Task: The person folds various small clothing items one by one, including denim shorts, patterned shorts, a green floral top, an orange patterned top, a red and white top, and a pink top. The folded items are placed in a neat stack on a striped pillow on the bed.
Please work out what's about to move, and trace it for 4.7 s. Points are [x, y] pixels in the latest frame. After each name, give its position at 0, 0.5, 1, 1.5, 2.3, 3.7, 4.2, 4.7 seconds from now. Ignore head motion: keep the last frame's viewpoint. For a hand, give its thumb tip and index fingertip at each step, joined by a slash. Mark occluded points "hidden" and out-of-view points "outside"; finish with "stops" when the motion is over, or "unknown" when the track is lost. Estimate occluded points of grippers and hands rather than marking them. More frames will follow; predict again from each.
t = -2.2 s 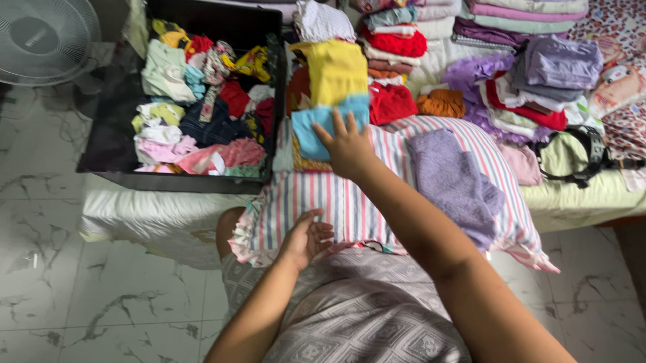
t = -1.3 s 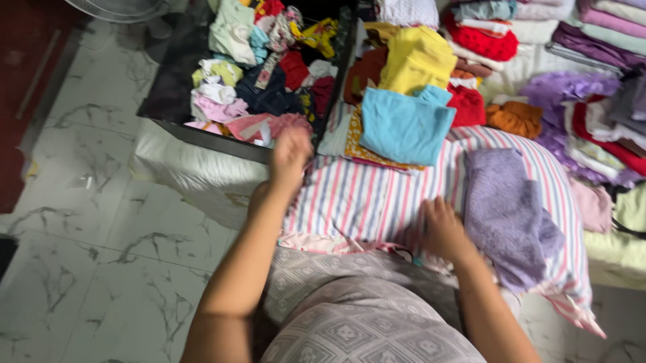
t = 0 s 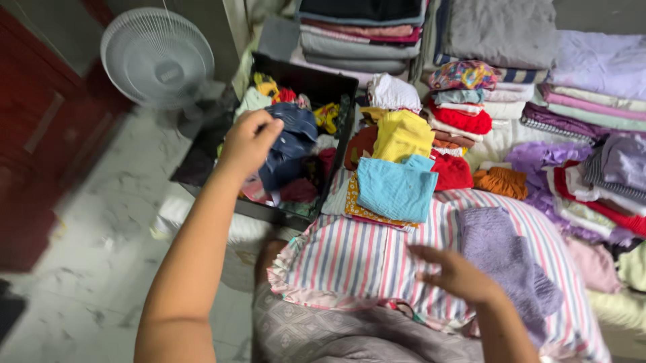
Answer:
small dark denim jeans: [287, 143] [454, 262] [645, 248] [595, 291] [563, 360] outside [529, 287] [555, 236]
left hand: [278, 125]/[270, 126] [389, 207]/[486, 125] [531, 118]/outside [539, 94]/[580, 43] [519, 184]/[638, 146] outside/[567, 229] [474, 207]/[469, 158] [500, 166]/[504, 121]
right hand: [412, 278]/[406, 243] [476, 186]/[494, 145] outside outside outside outside outside outside

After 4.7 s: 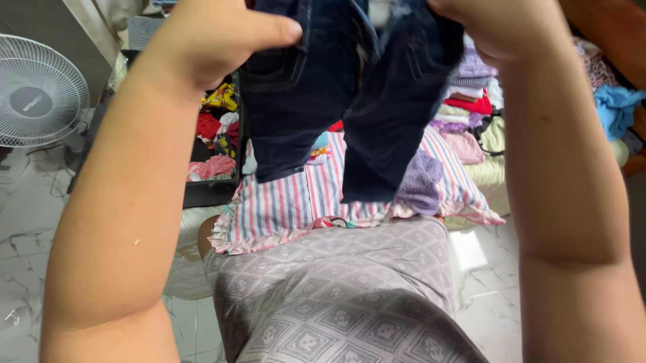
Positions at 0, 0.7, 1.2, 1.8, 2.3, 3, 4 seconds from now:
small dark denim jeans: [348, 86] [351, 106] [365, 97] [400, 91] [379, 173] [373, 196] [369, 192]
left hand: [290, 43]/[286, 16] outside [339, 147]/[329, 96] [320, 177]/[307, 125] [319, 193]/[322, 180] [291, 206]/[286, 185] [329, 190]/[340, 192]
right hand: outside/[446, 8] outside [441, 55]/outside [464, 45]/outside [474, 126]/[466, 116] [459, 177]/[462, 172] [351, 222]/[337, 204]

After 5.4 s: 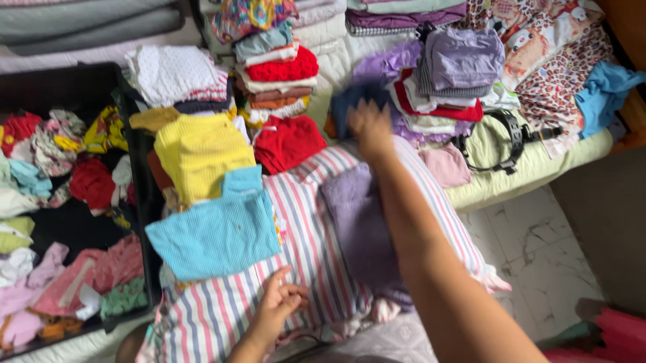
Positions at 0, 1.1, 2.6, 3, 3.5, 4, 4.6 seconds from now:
small dark denim jeans: [358, 104] [356, 120] stops
navy shorts with checkered waistband: [114, 220] hidden outside outside outside outside [348, 292]
left hand: [296, 299]/[289, 271] [133, 238]/[117, 225] outside outside outside outside [299, 285]/[319, 280]
right hand: [358, 127]/[349, 104] [368, 171]/[367, 153] [370, 316]/[351, 274] outside outside outside [406, 239]/[407, 223]

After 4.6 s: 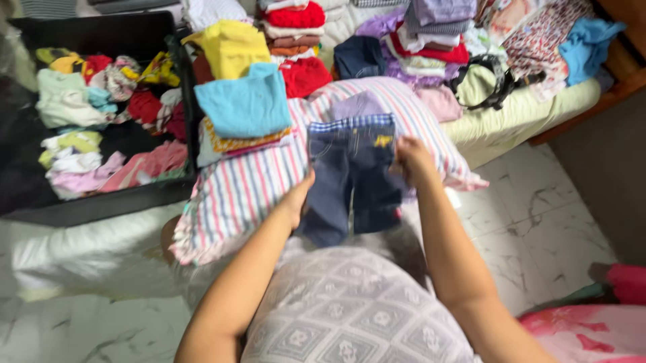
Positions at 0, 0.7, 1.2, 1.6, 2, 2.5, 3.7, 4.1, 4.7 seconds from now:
navy shorts with checkered waistband: [351, 176] [350, 176] [353, 180] [356, 168] [395, 107] [392, 137] [400, 149] [370, 152] [367, 156]
left hand: [313, 170]/[329, 178] [306, 165]/[303, 171] [321, 176]/[309, 167] [323, 139]/[330, 129] [387, 183]/[393, 146] [362, 170]/[353, 126] [320, 187]/[323, 165] [314, 187]/[303, 168] [314, 192]/[304, 167]
right hand: [397, 137]/[399, 132] [388, 151]/[400, 132] [383, 154]/[401, 142] [397, 125]/[402, 124] [408, 154]/[422, 90] [461, 97]/[422, 76] [484, 110]/[462, 94] [336, 175]/[326, 167] [337, 184]/[337, 161]

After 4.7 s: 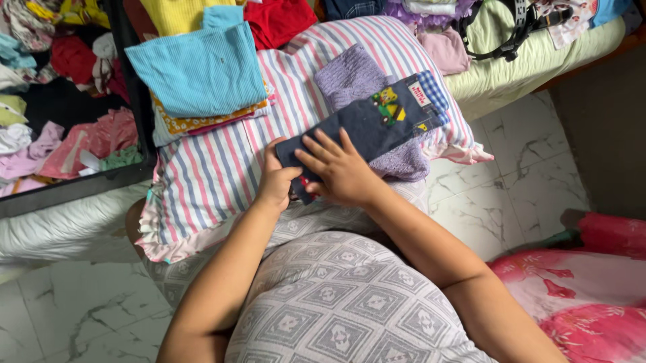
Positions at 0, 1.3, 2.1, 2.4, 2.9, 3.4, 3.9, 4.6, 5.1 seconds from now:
navy shorts with checkered waistband: [363, 129] [365, 133] [383, 131] [363, 128] [337, 142] [377, 105] outside outside outside
pink dotted garment: [91, 143] [91, 143] [91, 143] [91, 143] [91, 143] [91, 143] [91, 143] [149, 155] [105, 108]
left hand: [300, 171]/[287, 140] [282, 142]/[283, 141] [324, 155]/[302, 127] [318, 130]/[327, 124] [325, 150]/[321, 143] [298, 157]/[300, 159] [302, 177]/[300, 164] [130, 144]/[101, 127] [94, 128]/[52, 102]
right hand: [328, 164]/[327, 135] [448, 92]/[452, 96] [430, 116]/[445, 114] [378, 130]/[389, 120] [356, 130]/[363, 118] [392, 105]/[389, 86] [385, 0]/outside [412, 22]/[406, 24] [461, 67]/[452, 67]

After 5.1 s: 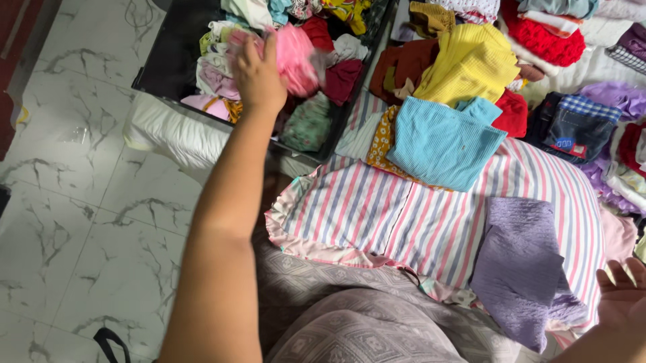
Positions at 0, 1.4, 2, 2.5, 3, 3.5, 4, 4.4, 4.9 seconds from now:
pink dotted garment: [288, 58] [248, 25] stops
green floral top: [306, 123] [509, 308] outside [534, 287] [513, 298] [493, 300] [604, 341] outside [525, 290]
left hand: [285, 83]/[276, 47] [501, 321]/[547, 308] [496, 260]/[524, 272] [452, 308]/[477, 306] [458, 316]/[466, 306] [504, 249]/[492, 233] [501, 265]/[549, 224] [524, 250]/[538, 253] [480, 256]/[472, 219]
right hand: [645, 270]/[633, 260] [537, 359]/[582, 297] outside outside/[552, 355] outside outside outside outside outside/[558, 342]

